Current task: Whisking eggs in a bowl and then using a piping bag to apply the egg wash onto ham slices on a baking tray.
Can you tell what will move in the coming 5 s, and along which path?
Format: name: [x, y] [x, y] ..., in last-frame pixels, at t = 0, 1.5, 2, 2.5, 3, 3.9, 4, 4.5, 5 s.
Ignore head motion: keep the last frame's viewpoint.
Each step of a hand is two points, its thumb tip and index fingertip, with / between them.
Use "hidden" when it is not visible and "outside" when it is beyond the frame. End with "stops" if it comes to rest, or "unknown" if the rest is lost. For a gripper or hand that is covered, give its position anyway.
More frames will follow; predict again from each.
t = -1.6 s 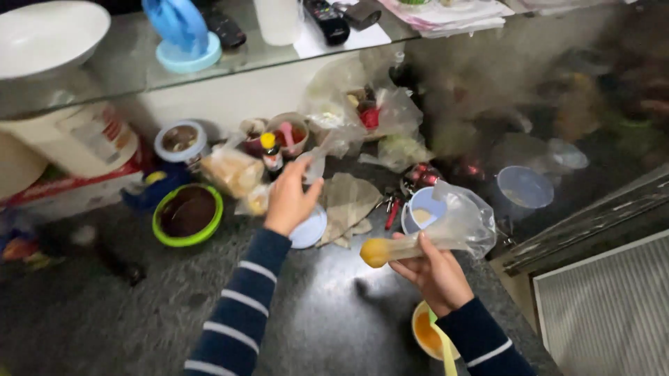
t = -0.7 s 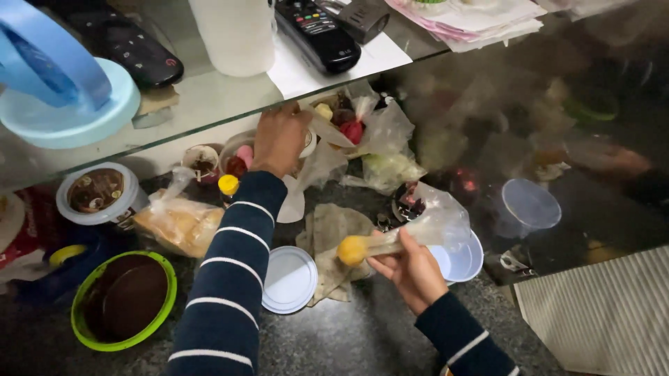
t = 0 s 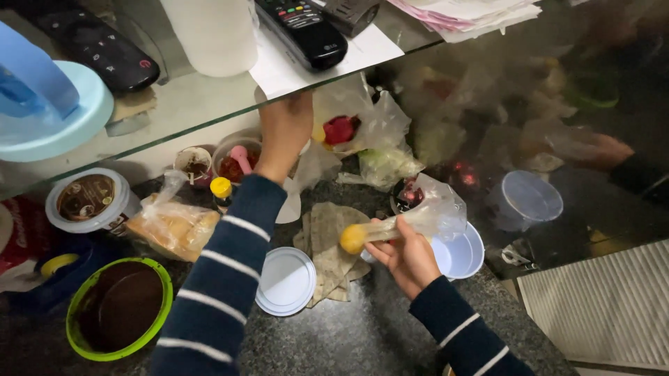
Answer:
clear piping bag with a rounded orange-yellow filling: [397, 227] [346, 174] [346, 174] [346, 174] [346, 174] [346, 174] [346, 174] hidden hidden
left hand: [308, 89]/[314, 82] outside outside outside outside outside outside outside outside
right hand: [397, 214]/[392, 227] outside outside outside outside outside outside outside outside

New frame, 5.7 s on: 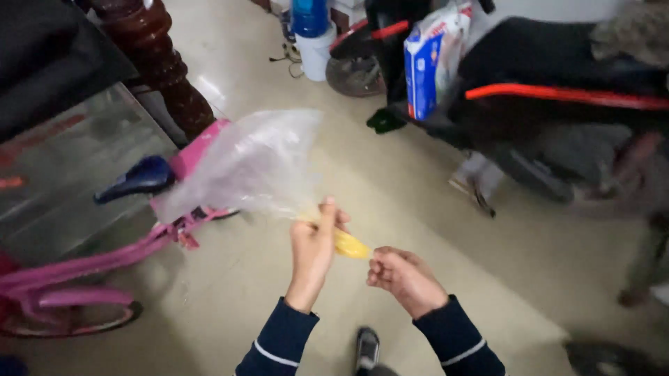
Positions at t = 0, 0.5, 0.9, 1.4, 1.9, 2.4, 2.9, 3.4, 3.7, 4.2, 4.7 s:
clear piping bag with a pointed yellow-filled tip: [277, 183] [232, 49] outside outside outside outside outside outside outside outside outside
left hand: [331, 203]/[347, 224] [258, 43]/[276, 62] outside outside outside outside outside outside outside outside outside
right hand: [375, 257]/[376, 264] [316, 88]/[317, 93] [304, 19]/[312, 21] outside outside outside outside outside outside outside outside

